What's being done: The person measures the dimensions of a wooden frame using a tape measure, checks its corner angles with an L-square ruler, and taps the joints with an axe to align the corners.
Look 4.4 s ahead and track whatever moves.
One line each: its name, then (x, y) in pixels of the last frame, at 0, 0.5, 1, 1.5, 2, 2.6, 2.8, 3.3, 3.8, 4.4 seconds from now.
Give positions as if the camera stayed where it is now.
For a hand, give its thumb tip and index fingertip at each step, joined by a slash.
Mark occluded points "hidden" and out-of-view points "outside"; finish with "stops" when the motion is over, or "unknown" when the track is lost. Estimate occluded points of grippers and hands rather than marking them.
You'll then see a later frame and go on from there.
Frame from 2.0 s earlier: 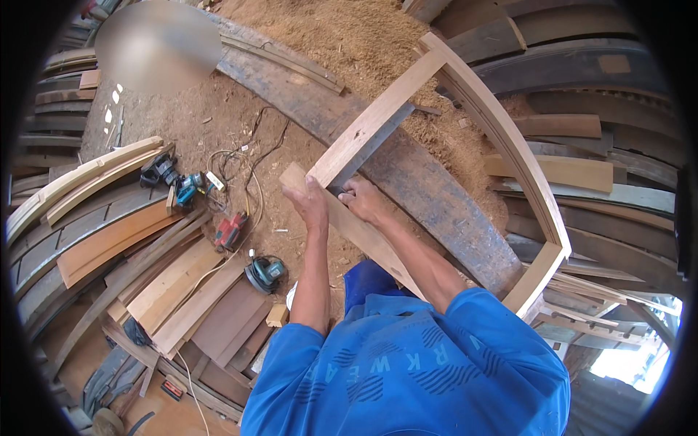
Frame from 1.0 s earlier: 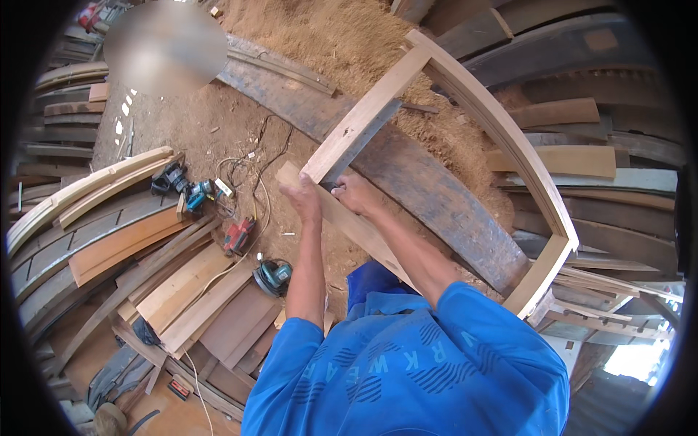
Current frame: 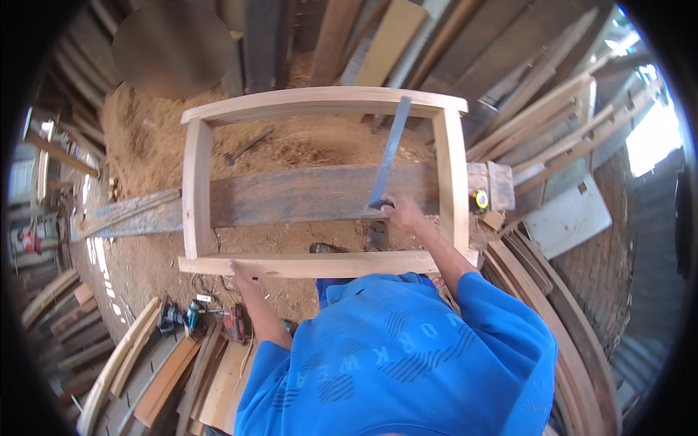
rectangular wooden frame: (325, 98) (347, 101) (336, 98) (346, 96) (341, 94) (333, 92) (333, 92) (333, 92) (337, 90) (340, 92)
metal L-square ruler: (389, 155) (411, 167) (385, 187) (437, 206) (442, 206) (364, 173) stops
left hand: (231, 261)/(236, 263) (381, 220)/(357, 191) (393, 235)/(388, 232) (423, 252)/(418, 248) (427, 253)/(422, 249) (339, 213)/(340, 202) (333, 214)/(335, 201) (427, 254)/(414, 227) (441, 242)/(431, 239) (453, 242)/(443, 244)
right hand: (386, 208)/(384, 202) (389, 217)/(388, 210) (469, 235)/(472, 230) (457, 257)/(465, 249) (456, 258)/(463, 249) (461, 276)/(463, 274) (461, 277)/(463, 276) (459, 281)/(456, 282) (434, 323)/(429, 325) (448, 319)/(444, 317)

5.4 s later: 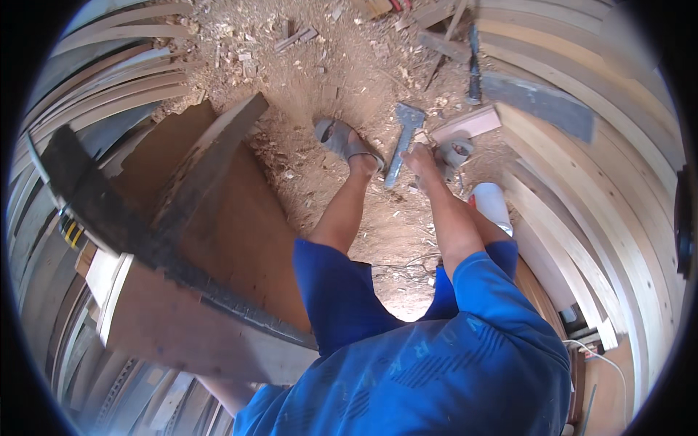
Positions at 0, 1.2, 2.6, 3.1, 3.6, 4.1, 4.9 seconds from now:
rectangular wooden frame: (185, 332) (162, 317) (162, 322) (164, 328) (152, 329) (158, 321) (156, 328)
dark-handled axe: (404, 140) hidden hidden hidden (49, 117) (32, 165) (32, 165)
left hand: (139, 336)/(130, 311) (146, 295)/(175, 246) (209, 281)/(239, 239) (228, 296)/(258, 256) (200, 282)/(261, 201) (207, 309)/(202, 280) (243, 298)/(247, 289)

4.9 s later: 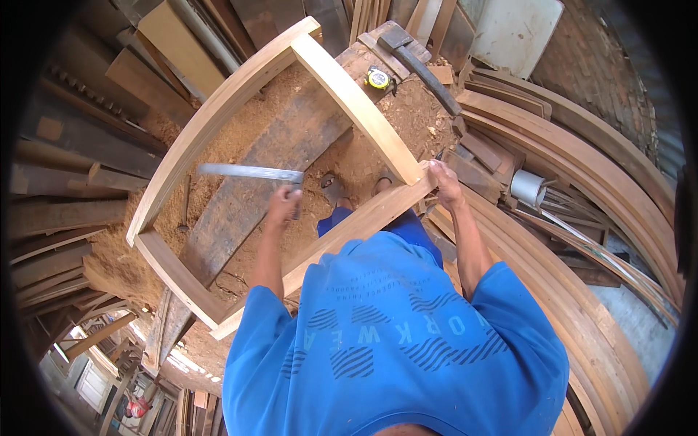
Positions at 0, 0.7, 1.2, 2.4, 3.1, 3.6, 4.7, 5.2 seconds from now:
rectangular wooden frame: (205, 120) (204, 120) (202, 120) (156, 203) (146, 236) (146, 230) (152, 206) (172, 163)
metal L-square ruler: (256, 172) (362, 140) (362, 141) (240, 268) (207, 284) (204, 284) (194, 269) (372, 83)
left hand: (301, 194)/(297, 192) (383, 194)/(379, 192) (386, 196)/(381, 194) (235, 275)/(225, 281) (227, 319)/(232, 321) (231, 316)/(236, 320) (226, 316)/(230, 327) (210, 254)/(185, 256)
right hand: (430, 164)/(424, 162) (428, 163)/(423, 163) (429, 164)/(423, 163) (255, 271)/(272, 261) (241, 301)/(239, 294) (239, 303)/(240, 297) (228, 290)/(228, 283) (391, 115)/(401, 110)

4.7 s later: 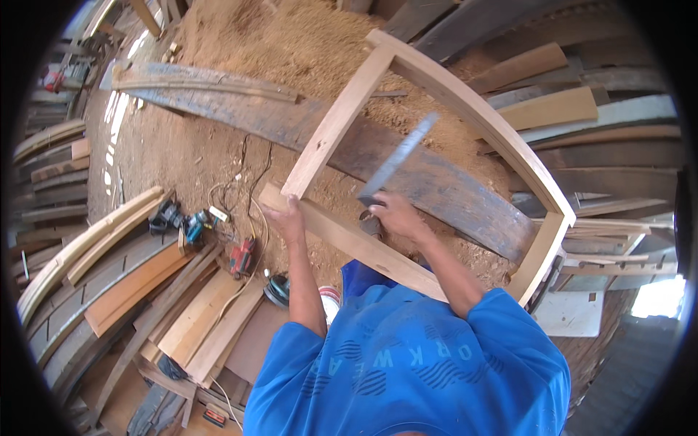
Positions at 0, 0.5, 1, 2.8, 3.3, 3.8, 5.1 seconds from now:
rectangular wooden frame: (484, 114) (512, 139) (514, 143) (497, 92) outside hidden outside
metal L-square ruler: (396, 160) (563, 285) (436, 345) hidden hidden hidden hidden
left hand: (293, 194)/(265, 198) (417, 180)/(409, 145) (465, 117)/(483, 97) (449, 129)/(404, 97) (354, 106)/(322, 47) (232, 66)/(264, 2) unknown
right hand: (373, 209)/(371, 202) (554, 303)/(550, 302) (449, 318)/(446, 308) unknown

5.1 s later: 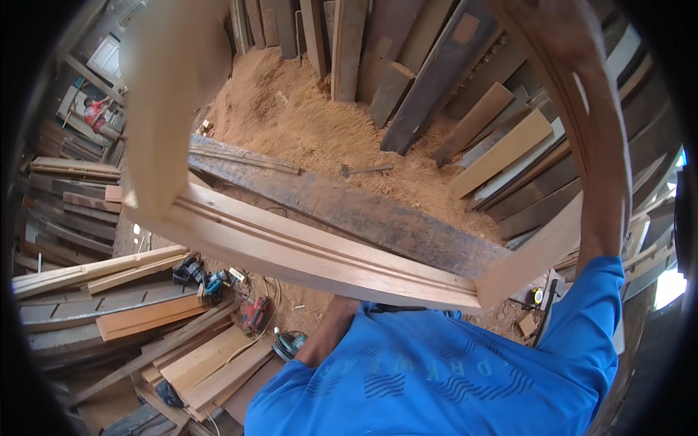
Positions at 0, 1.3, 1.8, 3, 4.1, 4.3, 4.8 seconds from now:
rectangular wooden frame: (316, 259) (343, 288) (378, 286) (434, 328) (432, 326) (433, 326) (427, 324)
metal L-square ruler: hidden (421, 129) (431, 184) (482, 285) (492, 288) stops
right hand: outside (417, 154)/(422, 142) (431, 200)/(428, 196) (499, 340)/(491, 337) stops

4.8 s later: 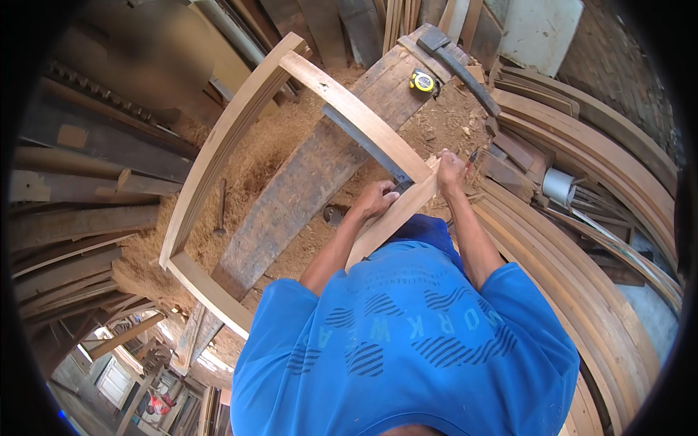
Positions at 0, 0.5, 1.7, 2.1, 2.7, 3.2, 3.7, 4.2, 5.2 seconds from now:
rectangular wooden frame: (384, 227) (385, 226) (318, 284) (312, 292) (314, 291) (312, 292) (315, 290) (312, 288) (349, 255)
metal L-square ruler: (366, 144) (369, 142) (245, 281) (240, 289) (238, 289) (237, 289) (237, 289) (229, 258) (448, 204)
left hand: (396, 196)/(394, 195) (398, 193)/(396, 192) (261, 329)/(254, 330) (262, 329)/(255, 330) (263, 327)/(256, 328) (262, 328)/(256, 328) (263, 327)/(256, 327) (238, 310)/(226, 315) (225, 280)/(199, 282)
right hand: (445, 151)/(438, 156) (448, 148)/(440, 156) (275, 305)/(275, 299) (273, 312)/(273, 307) (272, 313)/(272, 309) (272, 313)/(272, 308) (271, 315)/(272, 310) (258, 282)/(258, 274) (436, 204)/(430, 207)

